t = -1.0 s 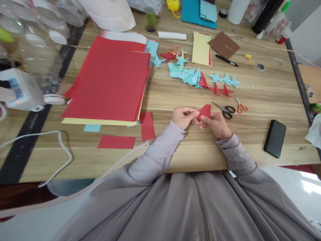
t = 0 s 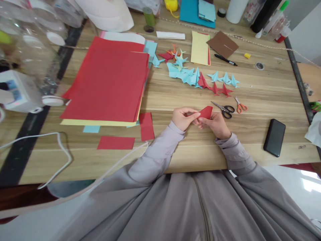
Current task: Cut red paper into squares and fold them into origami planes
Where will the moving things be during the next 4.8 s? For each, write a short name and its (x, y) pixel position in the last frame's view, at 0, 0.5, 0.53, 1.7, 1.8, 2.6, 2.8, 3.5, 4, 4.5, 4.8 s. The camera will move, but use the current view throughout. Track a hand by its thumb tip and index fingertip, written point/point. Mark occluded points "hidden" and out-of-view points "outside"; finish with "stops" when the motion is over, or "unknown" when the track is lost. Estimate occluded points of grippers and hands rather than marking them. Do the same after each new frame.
folded red paper plane: (206, 113) (205, 112) (205, 112) (205, 110) (205, 108) (209, 103) (214, 107) (213, 106) (207, 112) (210, 112) (209, 114)
left hand: (204, 114)/(199, 114) (204, 117)/(200, 112) (204, 117)/(200, 112) (203, 115)/(199, 109) (202, 113)/(198, 108) (199, 108)/(197, 105) (204, 111)/(201, 107) (192, 103)/(194, 98) (201, 114)/(201, 114) (204, 117)/(202, 116) (205, 118)/(200, 117)
right hand: (198, 118)/(199, 119) (200, 117)/(200, 117) (200, 117)/(200, 117) (203, 114)/(202, 116) (205, 112)/(203, 115) (209, 111)/(210, 113) (207, 112)/(208, 108) (207, 110)/(207, 110) (202, 118)/(209, 101) (202, 116)/(204, 118) (201, 118)/(202, 115)

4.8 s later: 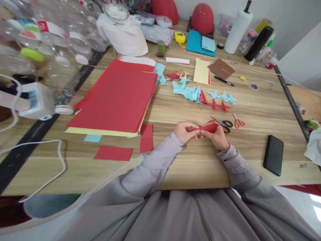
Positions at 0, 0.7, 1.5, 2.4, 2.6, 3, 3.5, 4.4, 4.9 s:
left hand: (204, 131)/(200, 130) (203, 126)/(201, 123) (202, 124)/(201, 122) (203, 126)/(202, 124) (202, 128)/(202, 125) (202, 127)/(201, 126) (204, 131)/(202, 128) stops
right hand: (200, 131)/(201, 129) (203, 126)/(203, 122) (203, 126)/(204, 122) (203, 126)/(204, 123) (203, 128)/(204, 125) stops

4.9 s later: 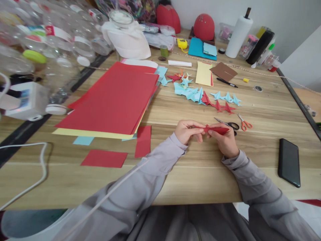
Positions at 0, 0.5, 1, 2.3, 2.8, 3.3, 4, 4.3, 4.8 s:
folded red paper plane: (217, 130) (216, 129) (216, 130) (216, 129) (217, 128) (216, 129) (216, 132) (215, 132) (211, 126)
left hand: (206, 131)/(205, 128) (205, 130)/(204, 126) (201, 129)/(205, 126) (204, 127)/(202, 125) (207, 128)/(205, 119) (209, 132)/(207, 129) (209, 127)/(206, 129) (211, 134)/(205, 132) (208, 129)/(201, 130)
right hand: (207, 131)/(208, 128) (206, 131)/(207, 127) (207, 131)/(208, 128) (209, 130)/(210, 127) (209, 129)/(211, 126) (207, 131)/(210, 128) (208, 133)/(209, 132) (208, 133)/(209, 130) (213, 128)/(212, 126)

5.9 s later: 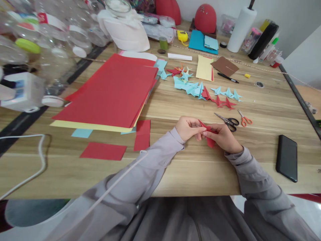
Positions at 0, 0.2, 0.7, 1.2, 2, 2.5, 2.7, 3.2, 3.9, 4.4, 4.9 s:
folded red paper plane: (209, 134) (210, 133) (210, 137) (212, 138) (213, 138) stops
left hand: (212, 130)/(204, 131) (212, 128)/(207, 128) (213, 127)/(204, 133) (212, 124)/(203, 132) (213, 126)/(205, 133) (213, 126)/(205, 132) (212, 126)/(205, 129) (211, 122)/(204, 130) (208, 126)/(205, 123) (204, 123)/(204, 122) (210, 123)/(204, 126)

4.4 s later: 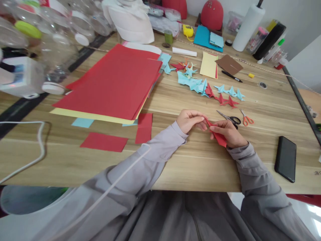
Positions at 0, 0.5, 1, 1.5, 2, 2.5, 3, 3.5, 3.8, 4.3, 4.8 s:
left hand: (207, 119)/(207, 119) (213, 119)/(206, 123) (211, 115)/(206, 123) (211, 116)/(205, 123) (213, 117)/(206, 123) (215, 121)/(207, 124) (218, 127)/(208, 129) (215, 125)/(209, 130) (214, 123)/(210, 128) (217, 126)/(207, 128) (213, 117)/(208, 127)

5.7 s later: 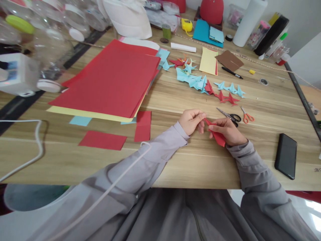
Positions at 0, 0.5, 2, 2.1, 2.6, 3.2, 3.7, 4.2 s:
folded red paper plane: (216, 134) (216, 134) (216, 119) (217, 121) (218, 126) (214, 117) (214, 119) (214, 120)
left hand: (213, 112)/(204, 122) (217, 121)/(206, 125) (212, 119)/(205, 117) (213, 122)/(206, 118) (214, 129)/(207, 126) (213, 122)/(206, 120) (213, 125)/(208, 123) (213, 125)/(208, 125)
right hand: (207, 127)/(208, 132) (208, 127)/(208, 132) (210, 123)/(211, 119) (208, 124)/(210, 122) (209, 127)/(211, 131) (226, 114)/(213, 121) (207, 124)/(207, 124) (207, 124)/(208, 127)

